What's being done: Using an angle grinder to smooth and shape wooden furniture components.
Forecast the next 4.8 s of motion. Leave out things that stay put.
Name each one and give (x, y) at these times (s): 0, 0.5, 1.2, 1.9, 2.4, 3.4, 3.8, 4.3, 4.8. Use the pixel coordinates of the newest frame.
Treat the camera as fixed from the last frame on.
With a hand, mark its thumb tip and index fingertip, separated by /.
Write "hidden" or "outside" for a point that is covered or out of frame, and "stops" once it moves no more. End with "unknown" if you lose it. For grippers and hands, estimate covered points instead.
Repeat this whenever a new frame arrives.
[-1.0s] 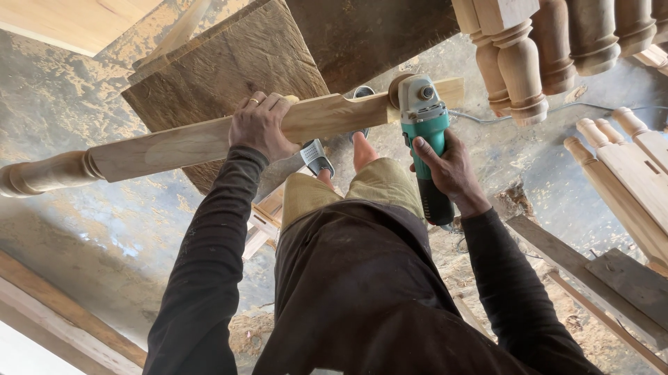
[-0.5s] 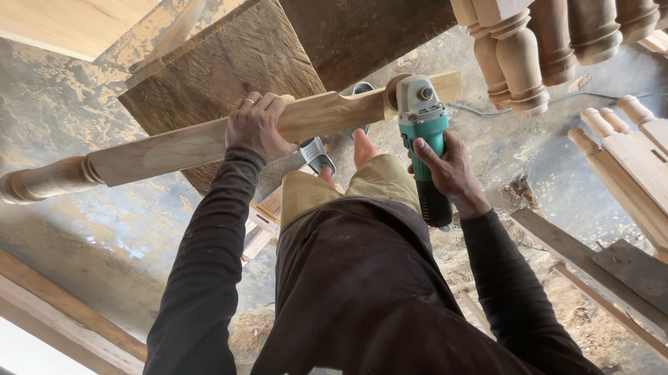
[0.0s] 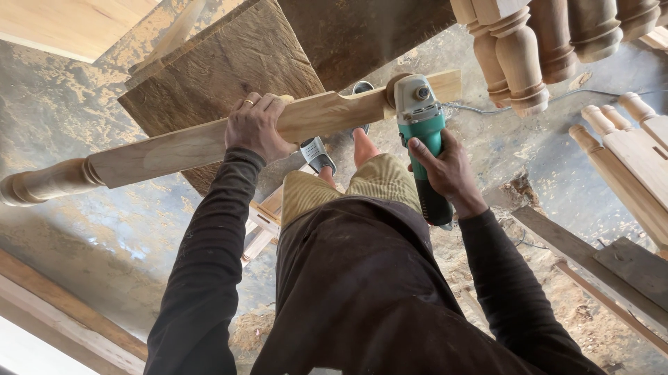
teal and black angle grinder: (424, 140) (424, 142) (427, 140) (432, 138) (482, 141) (427, 145) (430, 175) (383, 192) (291, 211)
left hand: (301, 142)/(284, 106) (302, 141)/(282, 107) (298, 141)/(285, 102) (298, 141)/(287, 100) (266, 125)/(231, 68) (283, 236)/(251, 230) (390, 189)/(372, 166) (393, 204)/(389, 180) (282, 228)/(304, 201)
right hand: (411, 141)/(416, 139) (415, 143)/(415, 139) (417, 140)/(416, 138) (414, 142)/(428, 138) (482, 134)/(476, 134) (427, 135)/(418, 128) (426, 168)/(419, 166) (380, 187)/(378, 177) (289, 210)/(301, 203)

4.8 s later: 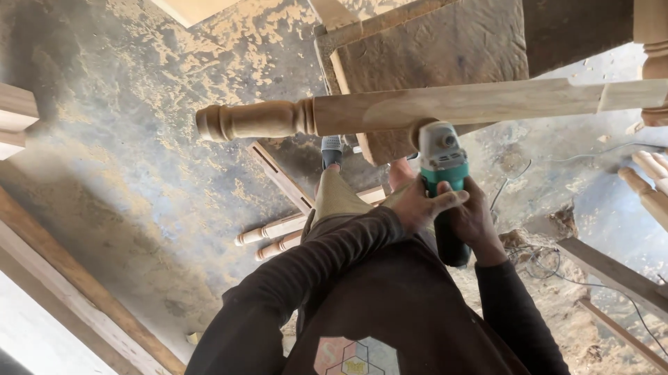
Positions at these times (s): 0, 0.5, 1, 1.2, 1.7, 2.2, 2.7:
teal and black angle grinder: (446, 185) (378, 178) (412, 174) (407, 172) (405, 166) (380, 162) (381, 159)
left hand: (463, 196)/(455, 178) (391, 186)/(382, 168) (427, 185)/(416, 169) (419, 181)/(405, 164) (421, 175)/(413, 160) (392, 168)/(381, 153) (394, 164)/(384, 148)
right hand: (444, 184)/(443, 181) (369, 181)/(377, 166) (402, 174)/(406, 169) (401, 169)/(405, 166) (394, 168)/(399, 159) (369, 163)/(377, 154) (370, 160)/(379, 149)

